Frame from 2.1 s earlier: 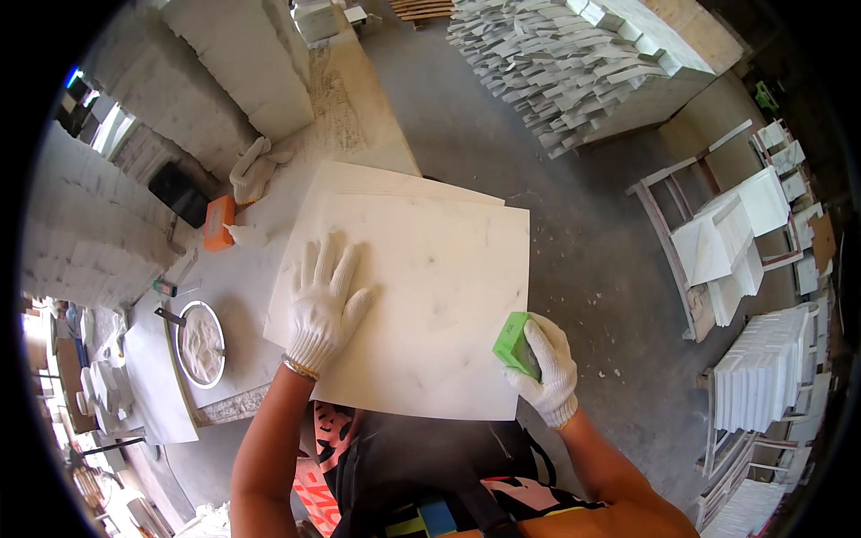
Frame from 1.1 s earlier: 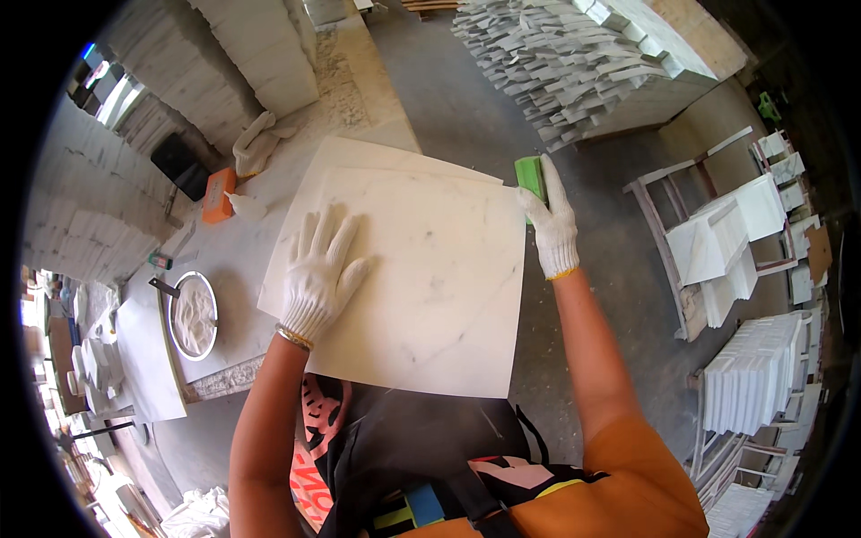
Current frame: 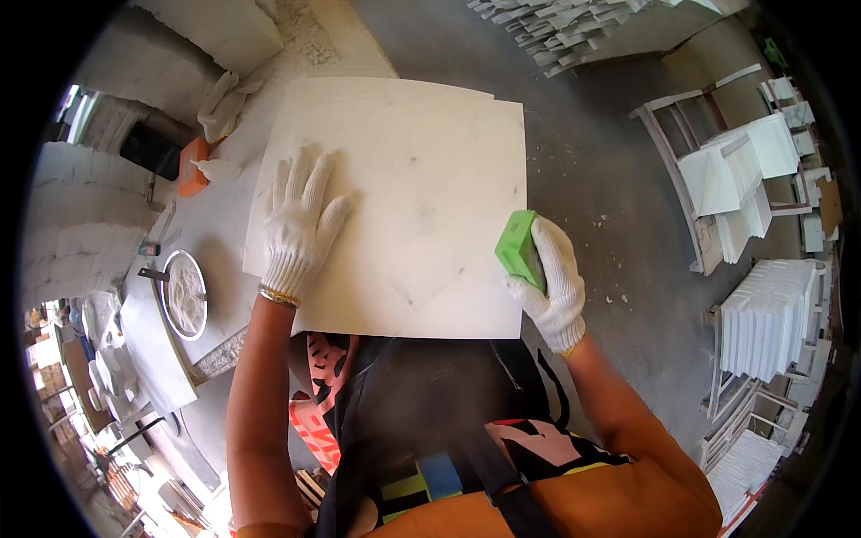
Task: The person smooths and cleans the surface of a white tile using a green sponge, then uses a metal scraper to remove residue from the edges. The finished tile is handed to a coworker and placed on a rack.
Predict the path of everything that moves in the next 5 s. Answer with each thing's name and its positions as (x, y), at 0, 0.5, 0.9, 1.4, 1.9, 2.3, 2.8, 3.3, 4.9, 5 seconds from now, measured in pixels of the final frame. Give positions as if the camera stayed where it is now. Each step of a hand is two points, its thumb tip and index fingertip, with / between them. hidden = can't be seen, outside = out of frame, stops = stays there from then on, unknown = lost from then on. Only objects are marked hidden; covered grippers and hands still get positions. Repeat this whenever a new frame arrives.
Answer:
white marble tile: (406, 218) (406, 218) (406, 218) (401, 218) (366, 238) (372, 204) (403, 212) (403, 206) (405, 213) (405, 213)
green sponge block: (519, 249) (534, 55) (495, 111) (495, 122) (489, 153) (527, 225) (502, 286) (491, 287) (532, 256) (515, 117)
left hand: (344, 199)/(323, 156) (339, 240)/(311, 201) (335, 337)/(358, 327) (363, 314)/(379, 305) (304, 316)/(301, 286) (276, 248)/(279, 220) (311, 202)/(306, 210) (317, 175)/(294, 170) (331, 219)/(313, 170) (330, 211)/(312, 160)
right hand: (508, 276)/(536, 221) (534, 55)/(541, 29) (505, 86)/(499, 58) (484, 92)/(502, 66) (468, 127)/(486, 144) (522, 203)/(531, 202) (505, 269)/(522, 267) (496, 282)/(524, 226) (521, 276)/(536, 225) (505, 135)/(521, 92)

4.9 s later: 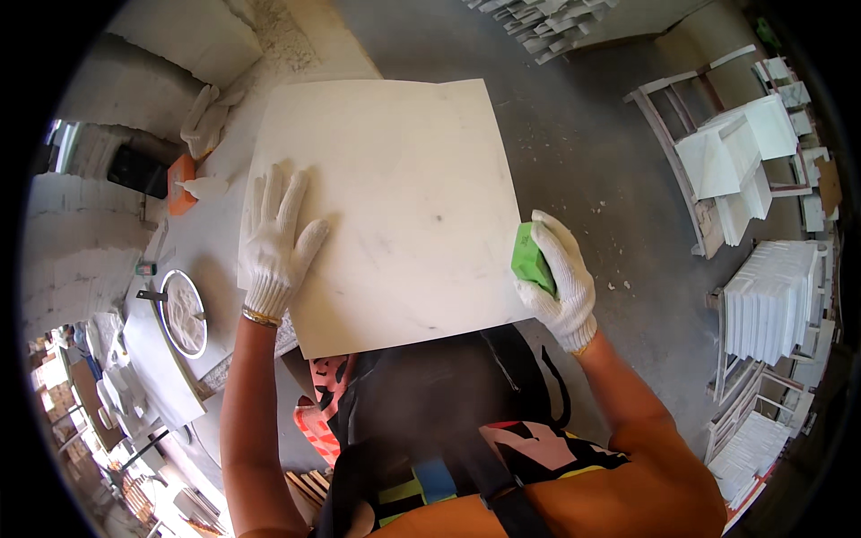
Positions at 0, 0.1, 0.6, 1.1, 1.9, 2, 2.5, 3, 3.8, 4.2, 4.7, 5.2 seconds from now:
white marble tile: (401, 218) (401, 218) (401, 218) (401, 218) (401, 218) (401, 218) (401, 218) (401, 218) (401, 218) (390, 214) (402, 212) (380, 215)
green sponge block: (531, 258) (509, 113) (529, 238) (520, 184) (535, 258) (542, 304) (506, 119) (515, 121) (521, 73) (361, 194) (384, 186) (384, 186)
left hand: (324, 228)/(302, 178) (322, 220)/(300, 168) (332, 228)/(305, 179) (334, 227)/(306, 176) (325, 222)/(301, 172) (325, 223)/(302, 172) (324, 218)/(300, 170) (333, 224)/(306, 175) (305, 359)/(317, 343) (335, 340)/(356, 329) (327, 328)/(334, 311) (304, 327)/(297, 299)
right hand: (521, 278)/(535, 227) (499, 133)/(514, 87) (521, 252)/(530, 200) (512, 201)/(522, 148) (523, 271)/(537, 218) (528, 319)/(546, 268) (499, 143)/(514, 95) (499, 140)/(513, 91) (505, 57)/(500, 34) (363, 201)/(345, 142) (493, 99)/(490, 111) (487, 119)/(491, 126)

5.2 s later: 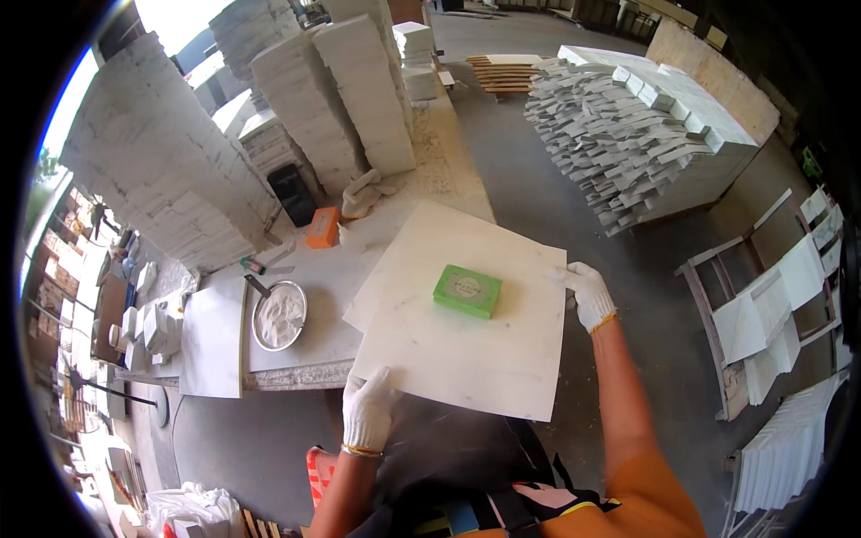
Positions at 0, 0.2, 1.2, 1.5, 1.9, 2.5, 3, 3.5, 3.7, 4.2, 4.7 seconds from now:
white marble tile: (465, 320) (462, 300) (477, 320) (481, 323) (483, 323) (483, 323) (483, 323) (483, 323) (479, 325) (488, 328) (488, 328)
green sponge block: (467, 291) (467, 291) (467, 291) (467, 291) (467, 291) (467, 291) (479, 293) (353, 276) (333, 281) stops
left hand: (384, 371)/(384, 353) (364, 327)/(367, 302) (393, 260)/(387, 266) (400, 255)/(381, 270) (399, 264)/(388, 254) (423, 289)/(420, 260) (443, 331)/(431, 292) (450, 430)/(454, 398) (399, 414)/(399, 394) (384, 386)/(396, 391) (396, 372)/(405, 377)
right hand: (555, 271)/(556, 277) (568, 299)/(568, 295) (535, 393)/(538, 391) (536, 398)/(537, 396) (596, 387)/(596, 384) (584, 319)/(591, 305) (471, 316)/(475, 276) (350, 296)/(351, 264) (364, 291)/(368, 259) (567, 317)/(563, 324) (565, 310)/(557, 323)

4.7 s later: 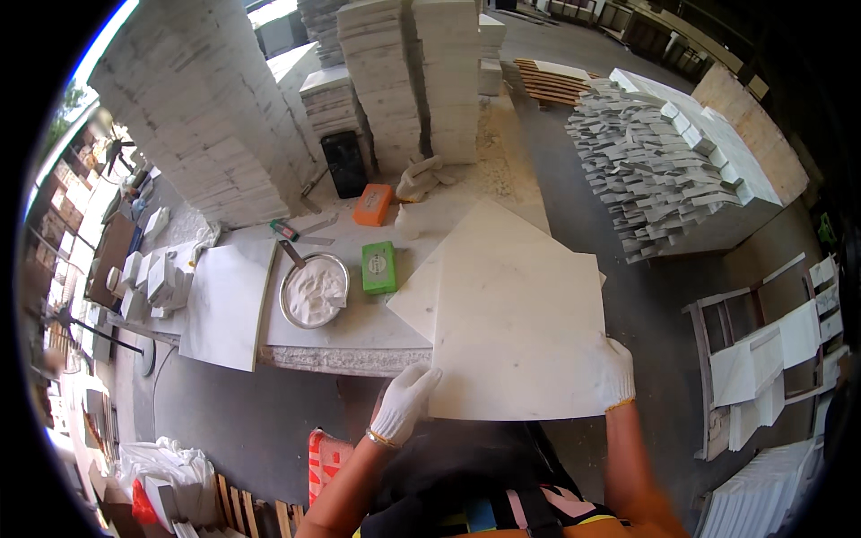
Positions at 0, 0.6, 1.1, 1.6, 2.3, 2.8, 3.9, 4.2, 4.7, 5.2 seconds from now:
white marble tile: (521, 336) (424, 276) (348, 382) (335, 414) (327, 421) (332, 408) stops
left hand: (437, 369)/(441, 375) (354, 392)/(372, 383) (332, 470)/(347, 459) (332, 497)/(342, 508) (258, 366)/(264, 363) (268, 359)/(275, 370) stops
right hand: (599, 332)/(588, 343) (512, 209)/(510, 204) (296, 345)/(297, 330) (286, 376)/(297, 357) (264, 352)/(269, 337) (350, 304)/(349, 286) (354, 285)/(348, 283) (354, 286)/(347, 280) (347, 291)/(340, 282) (357, 288)/(352, 283)

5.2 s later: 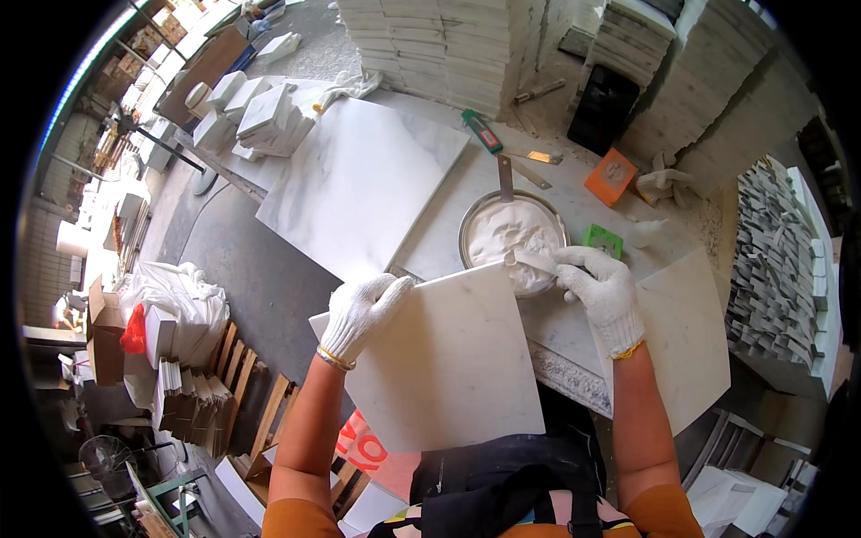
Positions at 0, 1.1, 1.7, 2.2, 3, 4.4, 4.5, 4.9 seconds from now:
metal scraper blade: (535, 261) (530, 267) (555, 262) (559, 277) stops
small translucent glue bottle: (646, 233) (646, 233) (646, 233) (650, 232) (572, 260) (552, 261) stops
right hand: (565, 270)/(557, 256) (565, 281)/(557, 265) (581, 276)/(572, 262) (642, 246)/(654, 234) (573, 279)/(569, 249) (552, 278)/(550, 250) stops

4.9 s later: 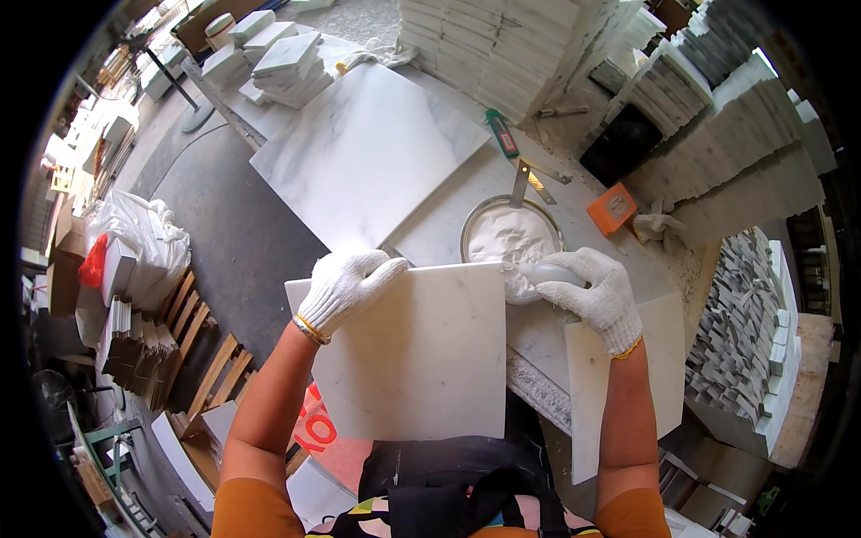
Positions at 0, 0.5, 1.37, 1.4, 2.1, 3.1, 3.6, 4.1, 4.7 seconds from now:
metal scraper blade: (551, 291) (551, 291) (551, 291) (551, 291) (540, 274) (555, 264) (543, 272) (527, 280) (553, 283)
small translucent glue bottle: (549, 274) (608, 260) (632, 258) stops
right hand: (546, 291)/(547, 264) (600, 269)/(603, 245) (644, 284)/(654, 271) (633, 288)/(641, 274) (562, 284)/(555, 271) (576, 281)/(575, 266) (566, 291)/(565, 274) (554, 294)/(548, 279) (575, 295)/(571, 281)

